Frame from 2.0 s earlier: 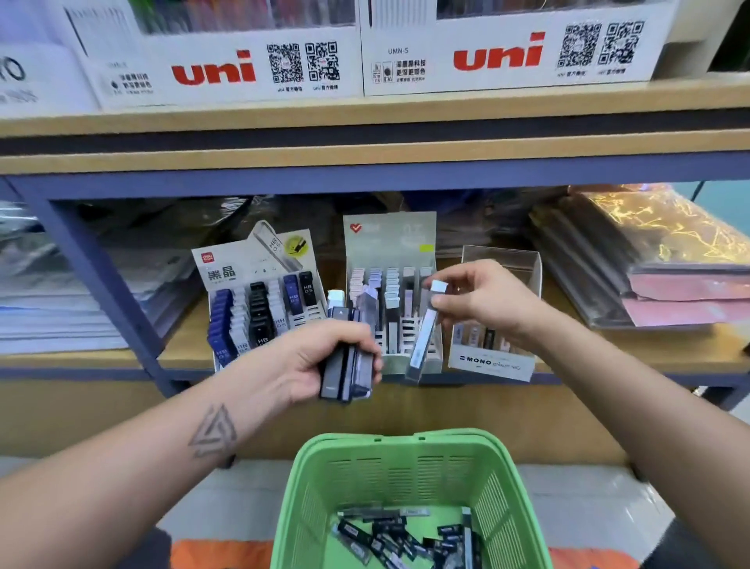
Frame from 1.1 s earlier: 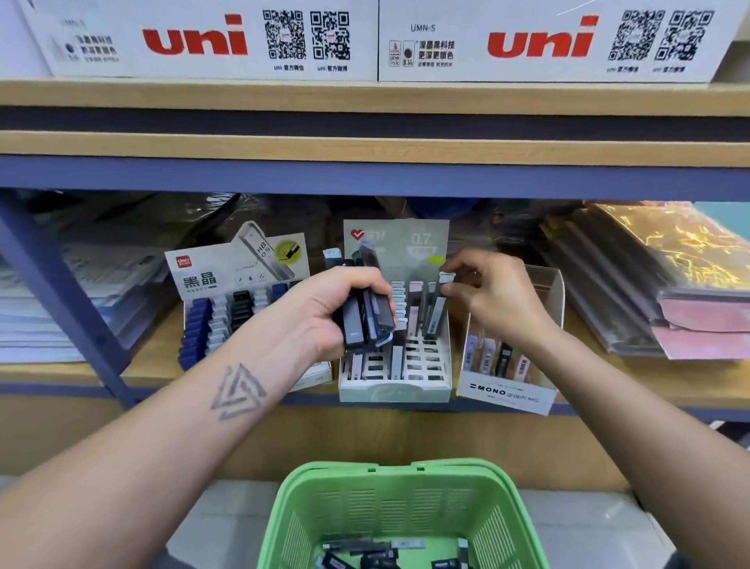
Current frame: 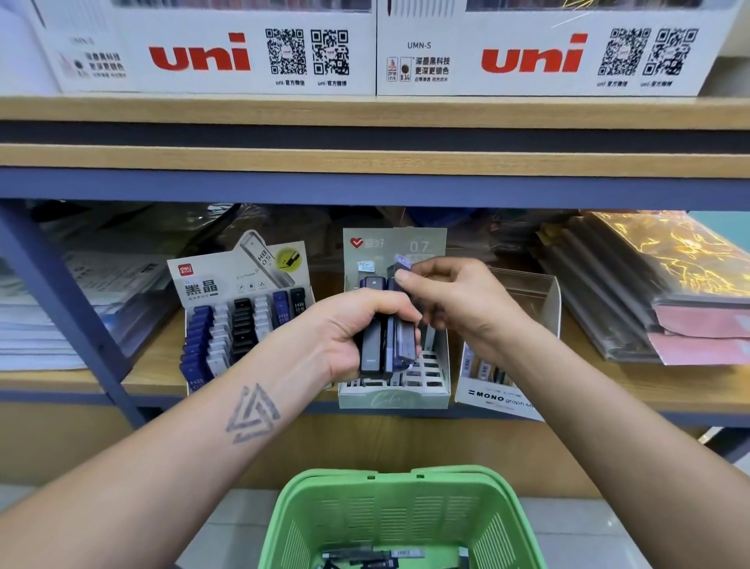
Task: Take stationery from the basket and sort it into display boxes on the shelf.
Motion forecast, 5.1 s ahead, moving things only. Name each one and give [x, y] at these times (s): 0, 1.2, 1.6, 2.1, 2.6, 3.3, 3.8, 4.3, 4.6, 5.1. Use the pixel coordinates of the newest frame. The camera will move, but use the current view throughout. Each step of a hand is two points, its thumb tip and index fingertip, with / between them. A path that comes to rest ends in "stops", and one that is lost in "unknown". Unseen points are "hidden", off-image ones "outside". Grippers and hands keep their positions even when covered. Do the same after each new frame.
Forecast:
bunch of pencil lead cases: [386, 331] [350, 317] [316, 309] [325, 318] [313, 324] [312, 324] [312, 322] [346, 337] stops
long lead case with lavender cap: [401, 287] [421, 343] [407, 342] [379, 336] [373, 324] [372, 338] [374, 338] hidden hidden hidden
long lead case with lavender cap: hidden hidden hidden hidden hidden hidden hidden [370, 321] [384, 326] [410, 294]
left hand: [419, 329]/[419, 321] [378, 307]/[378, 307] [343, 294]/[341, 291] [353, 310]/[353, 305] [341, 317]/[339, 313] [340, 317]/[338, 318] [343, 313]/[341, 313] [374, 328]/[390, 312] [376, 331]/[399, 324] [376, 329]/[384, 321]
right hand: [399, 275]/[404, 286] [428, 312]/[415, 295] [408, 309]/[400, 291] [388, 294]/[382, 290] [377, 290]/[372, 287] [373, 306]/[369, 306] [380, 310]/[371, 308] [372, 277]/[369, 266] [385, 289]/[382, 273] [402, 256]/[399, 250]

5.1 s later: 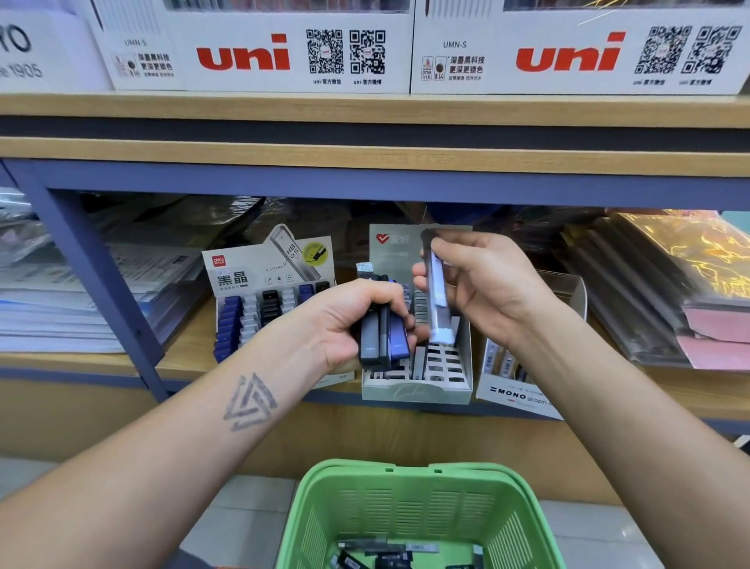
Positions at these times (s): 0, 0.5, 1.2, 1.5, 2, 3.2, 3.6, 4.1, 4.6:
bunch of pencil lead cases: [381, 328] [367, 317] [387, 309] [395, 310] [355, 299] [354, 315] stops
long lead case with lavender cap: [437, 289] [442, 329] [484, 306] [473, 320] [446, 333] [399, 338] [399, 343] stops
left hand: [404, 322]/[414, 314] [391, 307]/[394, 301] [407, 296]/[404, 289] [413, 298]/[413, 292] [375, 283]/[369, 276] [373, 307]/[375, 300] [375, 305]/[378, 299] [376, 306]/[383, 302] [375, 300]/[372, 291]
right hand: [431, 251]/[427, 246] [410, 316]/[401, 293] [489, 275]/[483, 260] [472, 290]/[476, 276] [448, 295]/[450, 276] [400, 311]/[397, 300] [404, 308]/[394, 307] [431, 307]/[398, 304] [447, 290]/[417, 268]

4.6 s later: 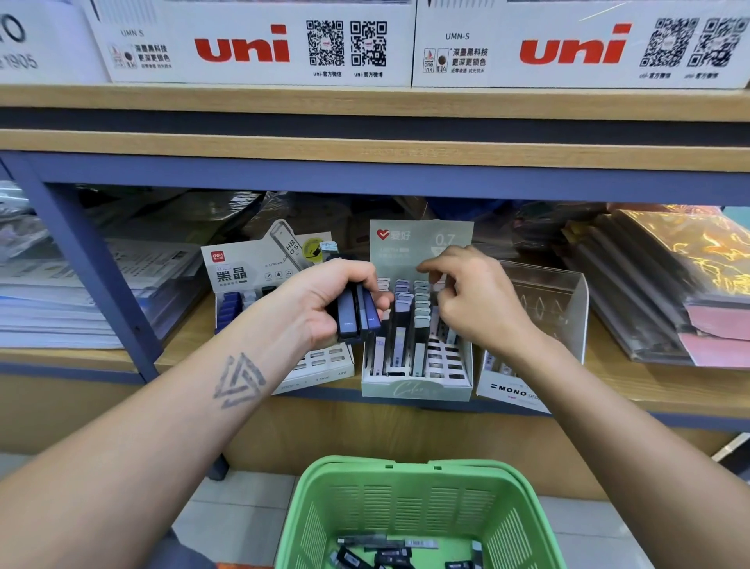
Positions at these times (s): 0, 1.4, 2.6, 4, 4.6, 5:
bunch of pencil lead cases: [355, 306] [390, 316] [263, 324] [228, 317] [247, 314] [251, 314]
blue HB lead case: hidden [415, 318] [305, 274] [306, 295] [305, 305] [300, 306]
left hand: [375, 296]/[372, 287] [413, 301]/[421, 293] [288, 307]/[300, 303] [250, 298]/[251, 296] [267, 295]/[268, 292] [273, 295]/[275, 293]
right hand: [448, 286]/[417, 264] [411, 318]/[409, 276] [303, 282]/[304, 277] [319, 275]/[313, 267] [320, 290]/[308, 288] [312, 284]/[299, 278]

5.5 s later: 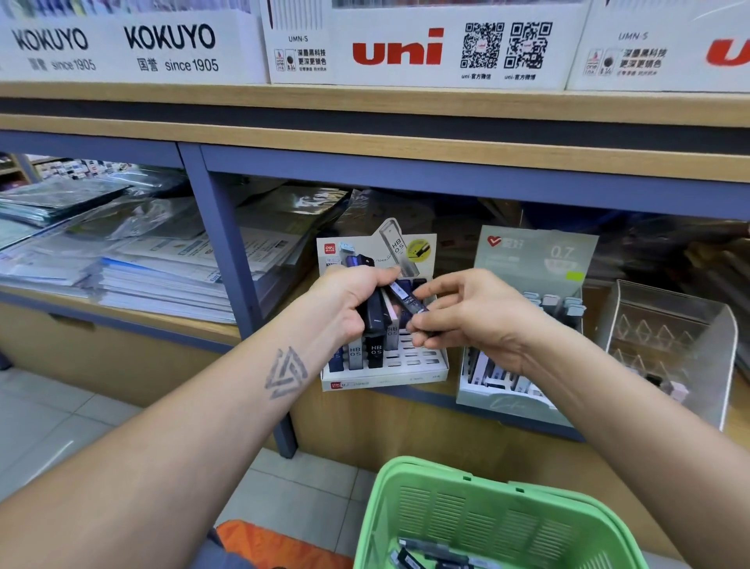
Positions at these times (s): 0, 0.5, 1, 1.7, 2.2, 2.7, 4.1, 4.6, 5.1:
bunch of pencil lead cases: [374, 305] [382, 304] [377, 305] [368, 295] [366, 297] [371, 300] [546, 327] [629, 383] [638, 379]
black HB lead case: [409, 300] [417, 287] [435, 288] [423, 293] [420, 299] stops
small pink lead case: hidden hidden hidden hidden hidden hidden [632, 329] [729, 368] [739, 392]
left hand: [405, 278]/[402, 278] [409, 274]/[406, 281] [401, 286]/[399, 281] [387, 281]/[388, 278] [385, 282]/[385, 279] [387, 287]/[393, 283] [600, 315]/[589, 317] [678, 395]/[673, 381] [695, 391]/[672, 362]
right hand: [414, 326]/[417, 302] [452, 287]/[446, 284] [457, 293]/[453, 278] [428, 279]/[424, 272] [431, 278]/[426, 273] [425, 274]/[416, 268] [631, 343]/[620, 328] [698, 381]/[700, 334] [716, 400]/[716, 378]

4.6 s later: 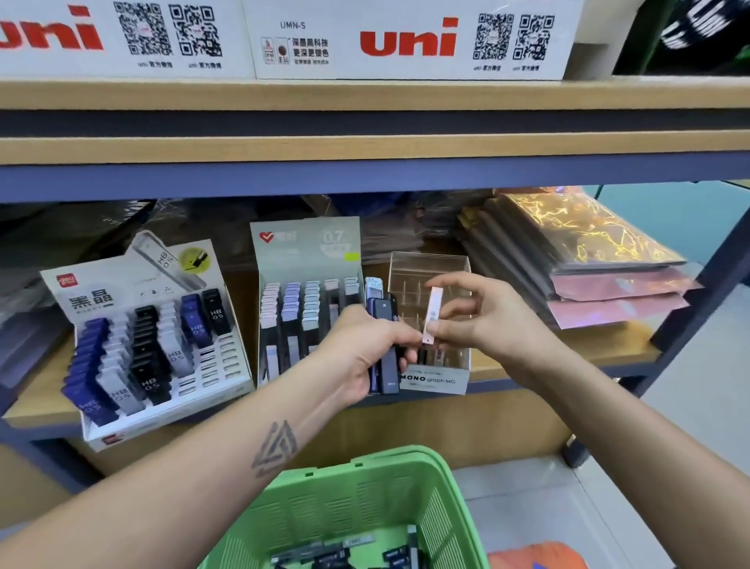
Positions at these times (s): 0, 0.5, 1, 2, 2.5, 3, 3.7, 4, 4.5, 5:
bunch of pencil lead cases: [382, 346] [391, 340] [382, 341] [383, 358] [359, 360] [261, 341] [102, 343] [114, 342] [129, 334] [123, 342]
small pink lead case: [432, 316] [443, 333] [454, 341] [440, 357] [440, 357] hidden hidden hidden hidden hidden
black HB lead case: hidden hidden hidden [395, 352] [391, 350] [309, 327] [157, 323] [161, 323] [165, 327] [93, 339]
black HB lead case: hidden hidden hidden hidden hidden hidden [85, 340] [100, 340] [120, 331] [135, 331]
left hand: [418, 346]/[410, 336] [431, 338]/[413, 318] [415, 334]/[408, 323] [408, 361]/[422, 345] [393, 351]/[411, 352] [308, 317]/[317, 326] [146, 305]/[128, 315] [151, 301]/[138, 316] [145, 308]/[145, 311] [159, 308]/[167, 308]
right hand: [428, 330]/[428, 289] [443, 341]/[443, 322] [454, 322]/[449, 313] [401, 315]/[400, 322] [403, 316]/[398, 312] [345, 290]/[342, 287] [208, 293]/[204, 288] [209, 299]/[205, 292] [213, 295]/[213, 285] [138, 293]/[151, 299]

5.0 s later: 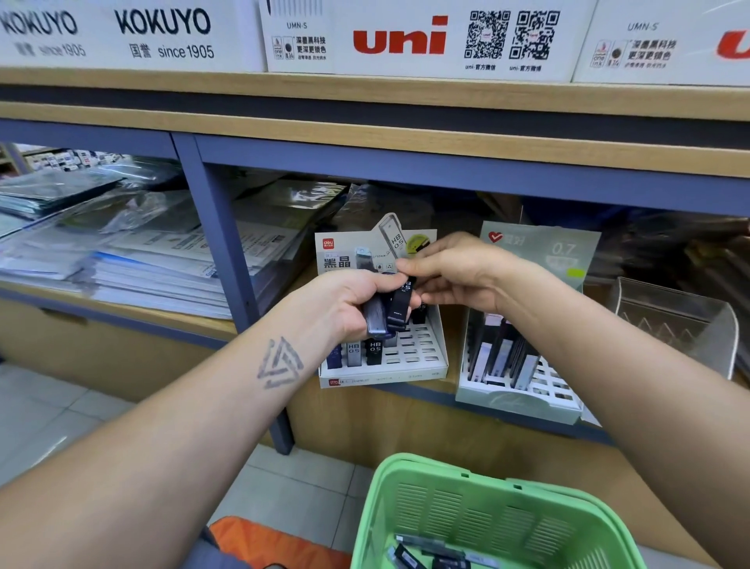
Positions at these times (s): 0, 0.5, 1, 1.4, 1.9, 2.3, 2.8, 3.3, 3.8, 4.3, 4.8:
bunch of pencil lead cases: [375, 307] [370, 300] [376, 299] [378, 300] [390, 306] [381, 314] [376, 313] [356, 304] [365, 301] stops
black HB lead case: [401, 302] [426, 301] [424, 308] [421, 308] [421, 315] stops
blue HB lead case: hidden [379, 298] [386, 297] [387, 300] [404, 305] [416, 293] [418, 296] [415, 290] [407, 308] stops
left hand: [408, 285]/[413, 287] [388, 278]/[389, 281] [394, 278]/[394, 281] [396, 280]/[396, 282] [415, 287]/[418, 293] [411, 298]/[418, 301] [397, 298]/[412, 309] [379, 286]/[383, 290] [377, 291]/[383, 292] [380, 289]/[386, 286] [390, 294]/[393, 293]
right hand: [397, 269]/[400, 275] [434, 283]/[432, 273] [430, 297]/[425, 289] [430, 288]/[426, 281] [400, 269]/[399, 274] [425, 260]/[417, 259] [430, 263]/[422, 258] [424, 255]/[419, 253] [417, 292]/[415, 286] [414, 294]/[404, 290] [407, 265]/[396, 264]

